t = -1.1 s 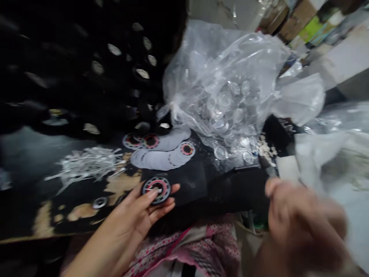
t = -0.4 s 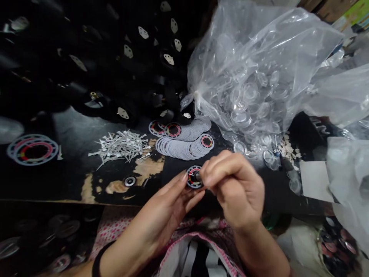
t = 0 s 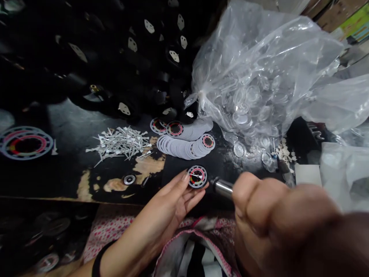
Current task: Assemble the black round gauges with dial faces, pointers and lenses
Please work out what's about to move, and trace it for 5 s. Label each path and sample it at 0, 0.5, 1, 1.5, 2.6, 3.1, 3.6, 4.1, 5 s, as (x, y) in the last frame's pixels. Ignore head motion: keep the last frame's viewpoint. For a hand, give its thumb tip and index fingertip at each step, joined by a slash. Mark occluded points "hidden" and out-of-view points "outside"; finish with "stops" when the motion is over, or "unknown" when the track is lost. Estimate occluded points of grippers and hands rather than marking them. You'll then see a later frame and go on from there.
black round gauge with dial and pointer: (197, 177) (198, 176) (194, 177) (191, 171) (190, 177) (176, 163) (193, 183) (69, 240) hidden
metal punch tool: (224, 188) (213, 180) (259, 170) (270, 171) stops
clear round lens: hidden hidden (245, 152) (245, 152) (238, 154) (210, 162) (195, 186) (69, 243) hidden
left hand: (195, 174)/(199, 171) (196, 175)/(201, 173) (188, 174)/(196, 173) (190, 172)/(190, 161) (189, 172)/(193, 170) (170, 158)/(182, 152) (199, 184)/(196, 159) (85, 242)/(89, 207) (169, 185)/(169, 164)
right hand: (232, 197)/(232, 224) (231, 188)/(224, 206) (287, 163)/(281, 158) (195, 174)/(193, 176) (236, 154)/(238, 144) (209, 163)/(201, 145) (205, 155)/(195, 173) (172, 173)/(166, 177) (182, 163)/(182, 164)

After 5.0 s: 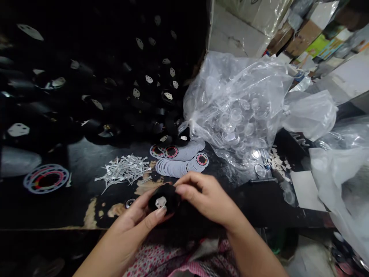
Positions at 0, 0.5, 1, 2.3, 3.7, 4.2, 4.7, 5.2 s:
black round gauge housing: (163, 200) (166, 201) (162, 191) (104, 206) (130, 191) (166, 190) (165, 194) (161, 202)
printed ring dial face: (201, 160) (201, 166) (191, 174) (98, 211) (126, 193) (166, 193) (165, 197) hidden
white gauge pointer: hidden hidden hidden hidden (161, 191) (169, 194) (168, 198) (165, 210)
left hand: (165, 203)/(166, 184) (157, 191)/(169, 183) (145, 180)/(165, 176) (106, 206)/(112, 195) (134, 189)/(141, 180) (168, 193)/(166, 181) (170, 197)/(166, 187) (170, 208)/(162, 195)
right hand: (176, 181)/(177, 182) (202, 159)/(203, 158) (196, 170)/(191, 157) (147, 177)/(149, 176) (164, 189)/(167, 196) (174, 191)/(175, 198) (175, 195)/(176, 203) (172, 205)/(174, 214)

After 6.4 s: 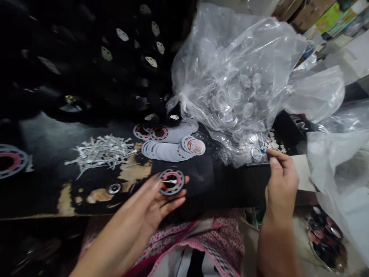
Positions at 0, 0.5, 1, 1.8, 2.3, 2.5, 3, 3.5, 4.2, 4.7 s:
metal punch tool: (257, 164) (184, 180) (218, 170) (247, 161) (255, 164) stops
black round gauge housing: (171, 182) (182, 180) (183, 180) (173, 175) (173, 171) (171, 171) (174, 172) (173, 170) (174, 178) (176, 182)
printed ring dial face: (171, 182) (182, 180) (183, 180) (173, 175) (173, 174) (171, 172) (174, 174) (173, 170) (174, 180) hidden
white gauge pointer: (170, 182) (180, 179) (182, 180) (171, 175) (174, 173) (174, 173) (174, 174) (175, 169) hidden hidden
clear round lens: hidden hidden hidden hidden hidden hidden (218, 120) (233, 124) (175, 179) (177, 182)
left hand: (164, 176)/(172, 175) (180, 176)/(187, 172) (176, 178)/(185, 174) (166, 172)/(175, 169) (173, 172)/(174, 162) (172, 170)/(174, 167) (165, 171)/(168, 163) (165, 164)/(174, 163) (184, 178)/(185, 161) (189, 183)/(189, 167)
right hand: (276, 159)/(272, 153) (201, 173)/(192, 187) unknown

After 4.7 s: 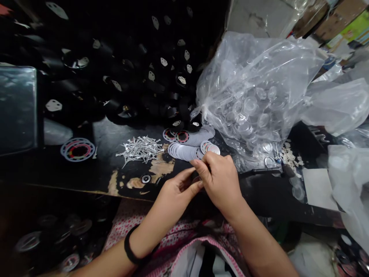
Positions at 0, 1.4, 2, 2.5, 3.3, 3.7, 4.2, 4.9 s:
bunch of black gauge housings: hidden (142, 59) (124, 56) (145, 85) (171, 116) stops
black round gauge housing: hidden hidden hidden hidden (114, 130) (107, 123) (180, 176) (177, 152)
left hand: (206, 181)/(206, 168) (121, 90)/(111, 70) (131, 100)/(111, 78) (140, 119)/(128, 98) (119, 136)/(111, 119) (110, 126)/(110, 117) (173, 178)/(178, 167) (167, 147)/(177, 144)
right hand: (196, 157)/(203, 172) (168, 131)/(170, 143) outside/(80, 20) (88, 52)/(106, 55) (198, 182)/(193, 187) (182, 197)/(176, 200) (187, 174)/(189, 174) (213, 159)/(216, 149)

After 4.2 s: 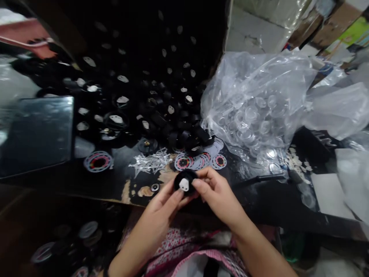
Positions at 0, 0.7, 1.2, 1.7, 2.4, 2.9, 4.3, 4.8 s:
black round gauge housing: (186, 183) (182, 161) (178, 175) (179, 178) (186, 180) (183, 182) (168, 194) (151, 164)
printed ring dial face: (219, 162) (220, 163) (205, 176) (217, 160) (188, 182) (200, 177) (165, 196) (144, 165)
left hand: (179, 186)/(184, 176) (174, 157)/(183, 154) (170, 167)/(181, 166) (169, 170)/(182, 168) (185, 182)/(186, 172) (180, 180)/(186, 177) (168, 191)/(168, 182) (148, 163)/(152, 156)
right hand: (193, 181)/(194, 182) (216, 166)/(220, 156) (210, 173)/(203, 163) (220, 160)/(220, 162) (192, 176)/(196, 176) (205, 169)/(210, 170) (178, 185)/(177, 183) (179, 173)/(173, 171)

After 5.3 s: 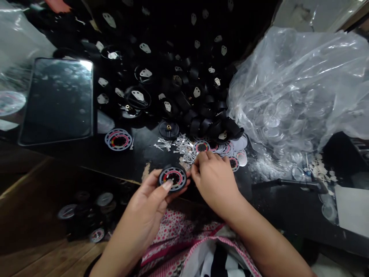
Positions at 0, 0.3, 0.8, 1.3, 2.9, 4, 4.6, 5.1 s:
metal punch tool: (295, 183) (295, 183) (295, 183) (295, 183) (295, 183) (253, 192) (298, 184) (312, 183)
black round gauge housing: (172, 178) (168, 161) (176, 164) (182, 162) (217, 179) (236, 187) (234, 185) (231, 177)
printed ring dial face: (172, 179) (168, 162) (176, 164) (182, 163) (217, 179) (236, 187) (234, 185) (232, 180)
white gauge pointer: hidden hidden hidden (199, 165) (216, 180) (236, 187) (233, 185) (232, 179)
left hand: (175, 174)/(174, 168) (167, 160)/(173, 159) (177, 163)/(182, 156) (180, 162)/(187, 156) (219, 176)/(218, 171) (234, 181)/(239, 181) (227, 179)/(234, 179) (231, 176)/(229, 166)
right hand: (196, 162)/(197, 163) (198, 161)/(198, 162) (200, 163)/(199, 166) (201, 168)/(203, 171) (319, 175)/(311, 172) (252, 197)/(250, 212) (322, 177)/(313, 176) (238, 181)/(233, 182)

